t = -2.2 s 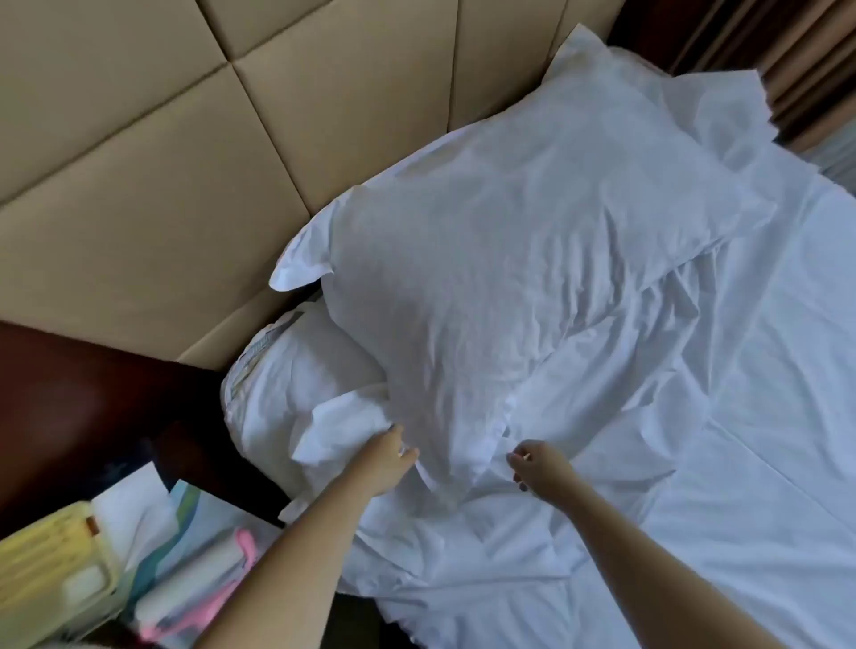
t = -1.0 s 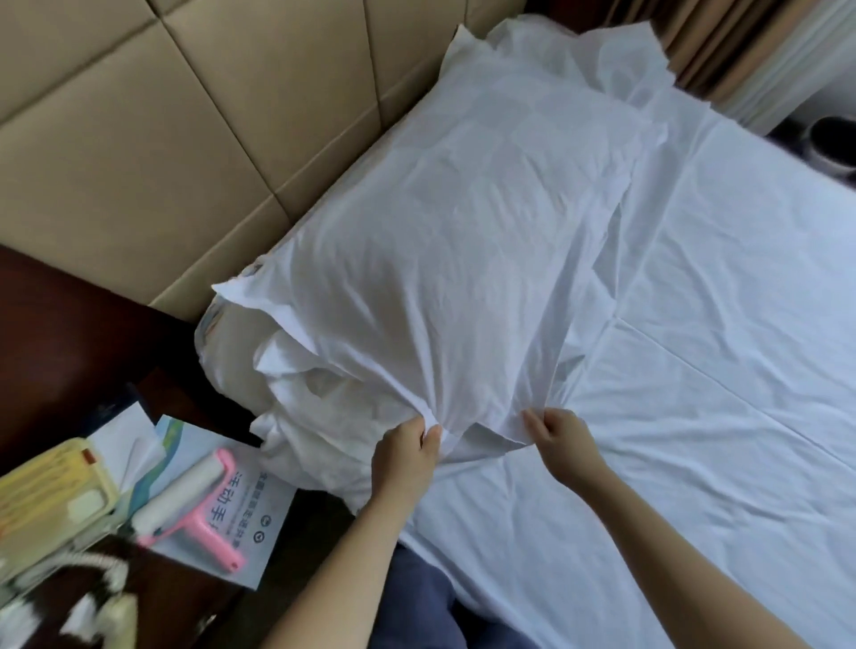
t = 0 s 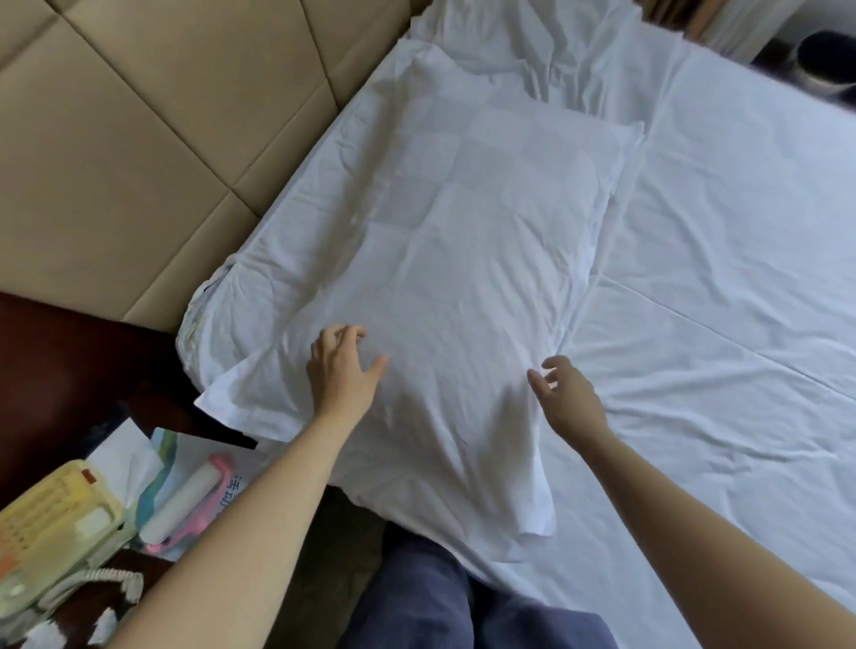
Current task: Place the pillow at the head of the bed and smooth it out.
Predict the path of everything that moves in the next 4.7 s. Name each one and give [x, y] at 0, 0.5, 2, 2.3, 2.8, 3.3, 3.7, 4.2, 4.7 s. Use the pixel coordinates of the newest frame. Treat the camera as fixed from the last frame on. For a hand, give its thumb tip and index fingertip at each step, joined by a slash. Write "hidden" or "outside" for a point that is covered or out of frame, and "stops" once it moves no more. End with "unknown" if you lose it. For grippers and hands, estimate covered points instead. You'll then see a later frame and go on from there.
white pillow: [455, 288] [452, 254] [573, 497] [646, 637] outside outside outside outside outside
left hand: [382, 354]/[361, 335] [370, 233]/[334, 222] [387, 385]/[371, 397] [473, 539]/[469, 566] [607, 634]/[587, 635] outside outside outside outside
right hand: [529, 371]/[542, 367] [499, 290]/[557, 281] outside/[855, 532] outside outside outside outside unknown

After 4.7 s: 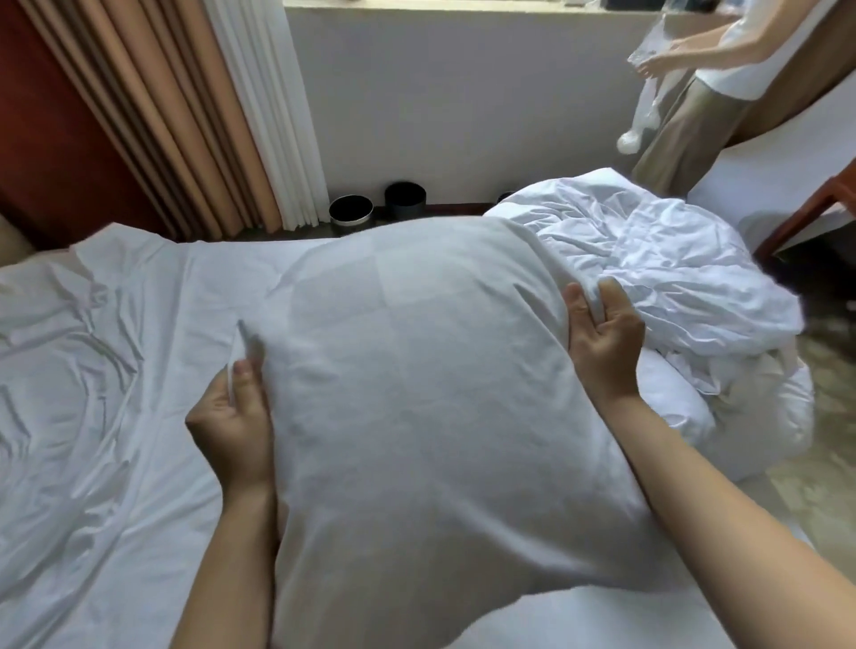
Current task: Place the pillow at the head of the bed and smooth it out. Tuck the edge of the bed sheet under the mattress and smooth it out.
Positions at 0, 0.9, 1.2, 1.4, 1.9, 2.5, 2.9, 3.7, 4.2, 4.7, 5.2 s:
white pillow: [435, 408] [642, 266] [639, 307] [635, 309] [624, 309] [635, 286] [635, 286] hidden hidden hidden hidden
left hand: [238, 362]/[255, 395] [673, 136]/[664, 159] [653, 206]/[626, 213] [670, 225]/[633, 207] [652, 286]/[625, 270] [642, 428]/[614, 417] [448, 645]/[427, 620] outside outside outside outside
right hand: [576, 284]/[587, 316] outside/[852, 178] [815, 211]/[809, 229] [796, 235]/[801, 238] [788, 263]/[799, 256] [678, 383]/[672, 388] [489, 560]/[487, 557] [74, 646]/[99, 634] outside outside outside

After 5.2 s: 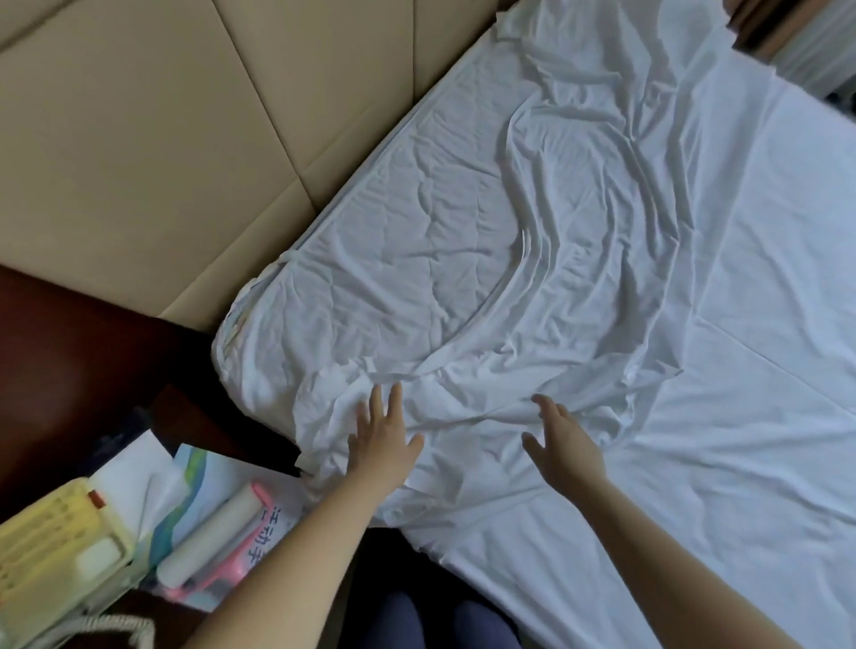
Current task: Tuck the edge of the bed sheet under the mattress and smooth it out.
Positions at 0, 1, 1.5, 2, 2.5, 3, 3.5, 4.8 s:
white bed sheet: [669, 375] [572, 368] [501, 337] [468, 352] [475, 362] [494, 360] [486, 349] [438, 333]
left hand: [421, 427]/[394, 377] [402, 406]/[390, 397] [277, 332]/[269, 326] [319, 326]/[272, 295] [322, 372]/[284, 328] [337, 357]/[315, 301] [304, 343]/[308, 350] [253, 335]/[210, 303]
right hand: [522, 430]/[534, 393] [521, 376]/[512, 381] [412, 330]/[404, 312] [351, 322]/[339, 255] [377, 357]/[378, 341] [395, 340]/[385, 310] [393, 319]/[395, 323] [325, 298]/[318, 252]

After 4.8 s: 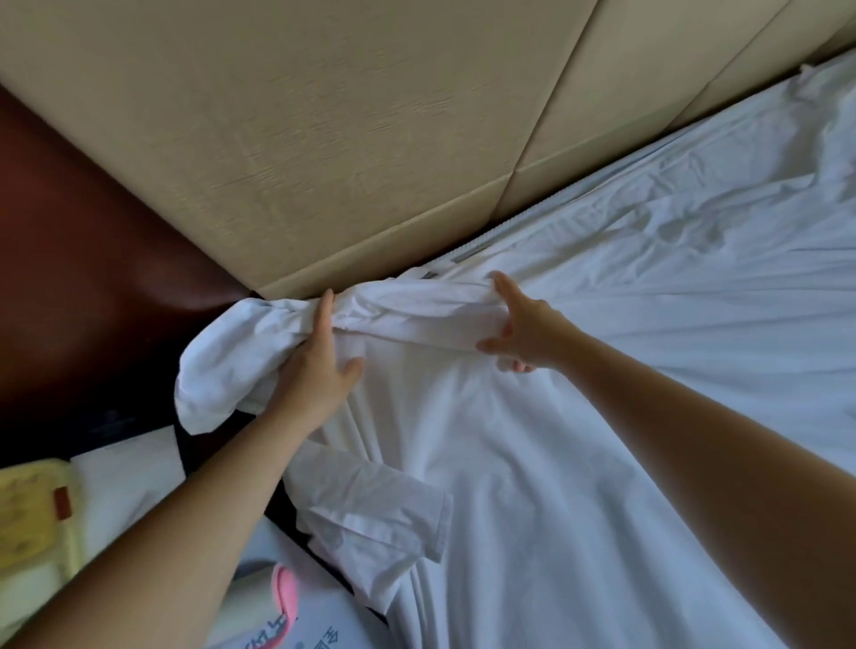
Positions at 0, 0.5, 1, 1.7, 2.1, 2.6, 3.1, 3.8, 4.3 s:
white bed sheet: [602, 455] [587, 439] [611, 420] [591, 397] [578, 379] [564, 398] [566, 407] [554, 386] [586, 338]
left hand: [359, 354]/[323, 288] [415, 342]/[391, 258] [412, 322]/[420, 323] [393, 262]/[395, 260] [422, 291]/[398, 255] [442, 325]/[436, 279] [457, 293]/[430, 251] [432, 257]/[431, 271] [406, 308]/[397, 283]
right hand: [477, 346]/[488, 279] [500, 323]/[483, 333] [507, 322]/[513, 250] [518, 254]/[500, 254] [487, 248]/[488, 243] [476, 245]/[479, 233] [496, 281]/[489, 231] [472, 272]/[477, 256] [469, 261]/[470, 247]

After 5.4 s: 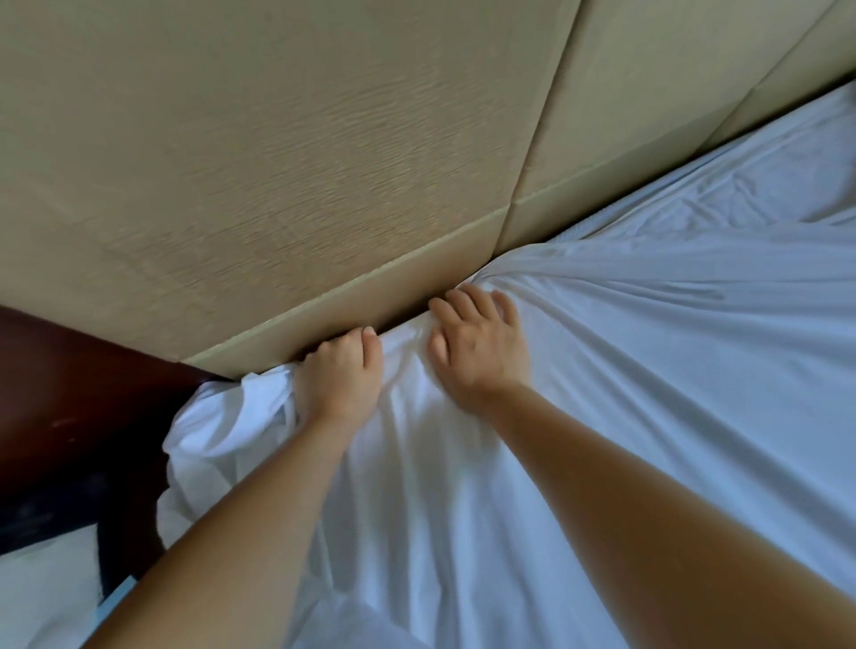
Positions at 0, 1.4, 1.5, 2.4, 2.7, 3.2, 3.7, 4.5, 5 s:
white bed sheet: [642, 415] [595, 546] [591, 551] [583, 526] [573, 528] [580, 502] [532, 487] [545, 458] [550, 444]
left hand: [363, 324]/[361, 346] [209, 513]/[196, 508] [239, 492]/[218, 462] [219, 471]/[201, 517] [221, 472]/[224, 468] [255, 426]/[252, 413] [251, 403]/[218, 383] [205, 405]/[232, 391] [265, 386]/[249, 391]
right hand: [438, 327]/[441, 315] [394, 576]/[375, 548] [385, 561]/[373, 529] [385, 484]/[381, 428] [350, 497]/[346, 434] [345, 447]/[335, 409] [346, 427]/[340, 417] [334, 416]/[334, 396] [346, 445]/[349, 385]

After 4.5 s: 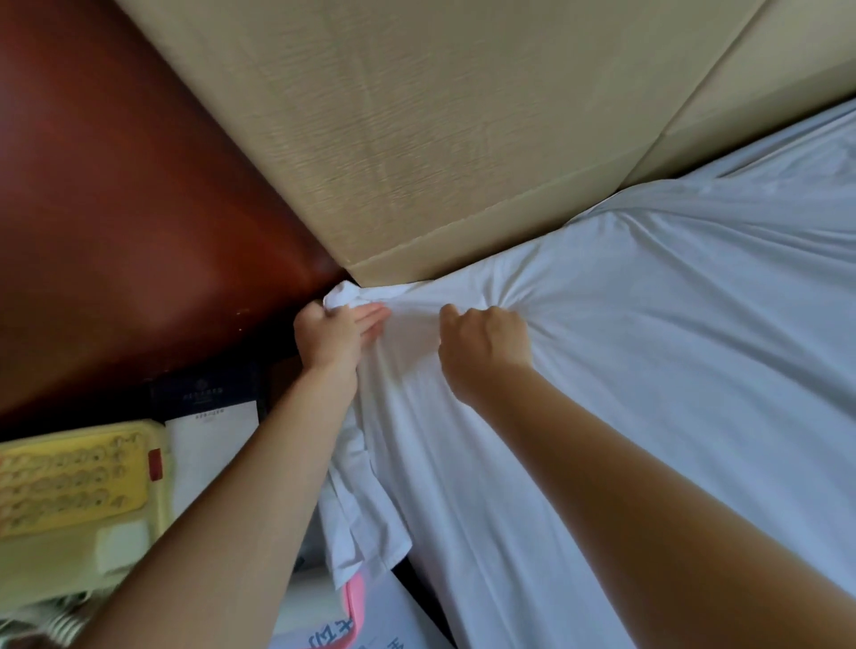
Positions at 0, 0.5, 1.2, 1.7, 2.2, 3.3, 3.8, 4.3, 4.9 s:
white bed sheet: [655, 388] [650, 380] [610, 354] [625, 346] [601, 382] [633, 438] [619, 418] [642, 412] [689, 426]
left hand: [341, 314]/[358, 305] [385, 304]/[363, 308] [366, 311]/[350, 315] [379, 314]/[389, 321] [371, 339]/[370, 323] [374, 379]/[345, 378] [345, 355]/[366, 362] [426, 335]/[404, 298] [386, 320]/[374, 327]
right hand: [455, 334]/[452, 317] [468, 358]/[465, 308] [388, 297]/[400, 305] [399, 289]/[408, 294] [422, 310]/[425, 313] [460, 405]/[447, 362] [463, 409]/[446, 362] [513, 377]/[504, 326] [519, 366]/[511, 323]

